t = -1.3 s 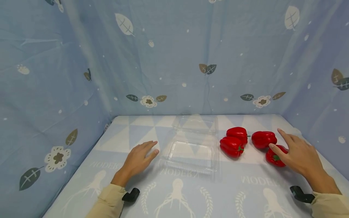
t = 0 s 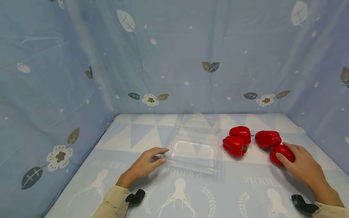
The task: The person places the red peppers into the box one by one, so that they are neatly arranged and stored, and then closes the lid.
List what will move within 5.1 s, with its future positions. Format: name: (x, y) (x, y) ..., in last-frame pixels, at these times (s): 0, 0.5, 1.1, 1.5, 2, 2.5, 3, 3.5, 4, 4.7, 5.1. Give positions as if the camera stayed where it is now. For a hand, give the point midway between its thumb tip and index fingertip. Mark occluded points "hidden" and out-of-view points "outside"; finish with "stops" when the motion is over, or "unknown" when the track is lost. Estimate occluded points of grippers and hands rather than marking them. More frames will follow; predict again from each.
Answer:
red bell pepper: (282, 155) (279, 154) (279, 154) (278, 154) (275, 150) (268, 146) (255, 138) (236, 131) (225, 130) (210, 131) (204, 133)
right hand: (280, 150) (280, 153) (280, 157) (278, 155) (275, 149) (269, 145) (254, 137) (235, 131) (223, 127) (209, 127) (202, 130)

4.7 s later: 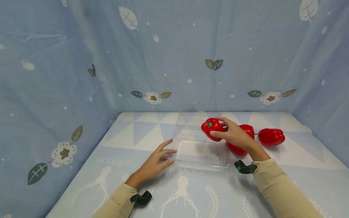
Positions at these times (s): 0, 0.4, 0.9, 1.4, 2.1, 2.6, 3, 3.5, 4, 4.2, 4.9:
red bell pepper: (213, 130) (207, 131) (203, 134) (199, 137) (194, 140) (190, 143) stops
right hand: (212, 126) (205, 128) (201, 131) (195, 134) (191, 138) (189, 142) stops

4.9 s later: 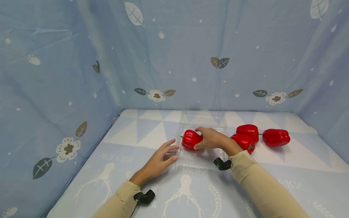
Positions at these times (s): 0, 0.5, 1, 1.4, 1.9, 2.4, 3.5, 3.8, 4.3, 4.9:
right hand: (193, 140) (200, 135) (209, 132) (220, 132) (233, 134) (244, 132) (253, 140) (252, 143) (249, 145) (247, 147)

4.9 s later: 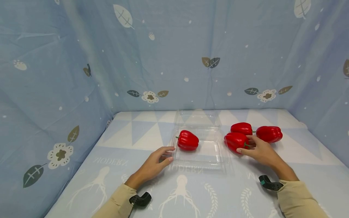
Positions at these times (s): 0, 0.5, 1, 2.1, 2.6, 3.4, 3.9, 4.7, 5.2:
red bell pepper: (236, 142) (240, 142) (242, 135) (241, 135) (241, 135) (241, 137) (239, 137) (232, 131) (228, 131)
right hand: (241, 145) (244, 142) (248, 135) (248, 131) (247, 130) (246, 131) (242, 129) (235, 126) (231, 126)

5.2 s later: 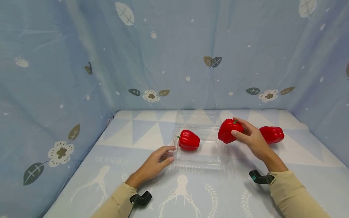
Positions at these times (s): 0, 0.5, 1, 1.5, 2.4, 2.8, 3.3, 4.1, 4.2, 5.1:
red bell pepper: (230, 131) (224, 131) (222, 130) (218, 131) (211, 133) (211, 135) (210, 136) stops
right hand: (232, 126) (225, 125) (222, 124) (217, 125) (209, 128) (207, 130) (206, 133) (205, 138) stops

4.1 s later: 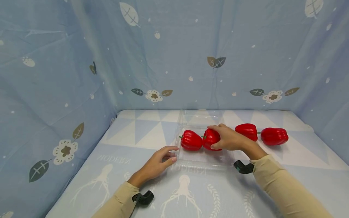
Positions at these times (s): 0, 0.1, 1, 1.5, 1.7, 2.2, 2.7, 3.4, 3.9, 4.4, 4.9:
right hand: (208, 139) (208, 139) (207, 139) (209, 139) (210, 138) (219, 132) (229, 131) (239, 125) (258, 120) (271, 117) (275, 122)

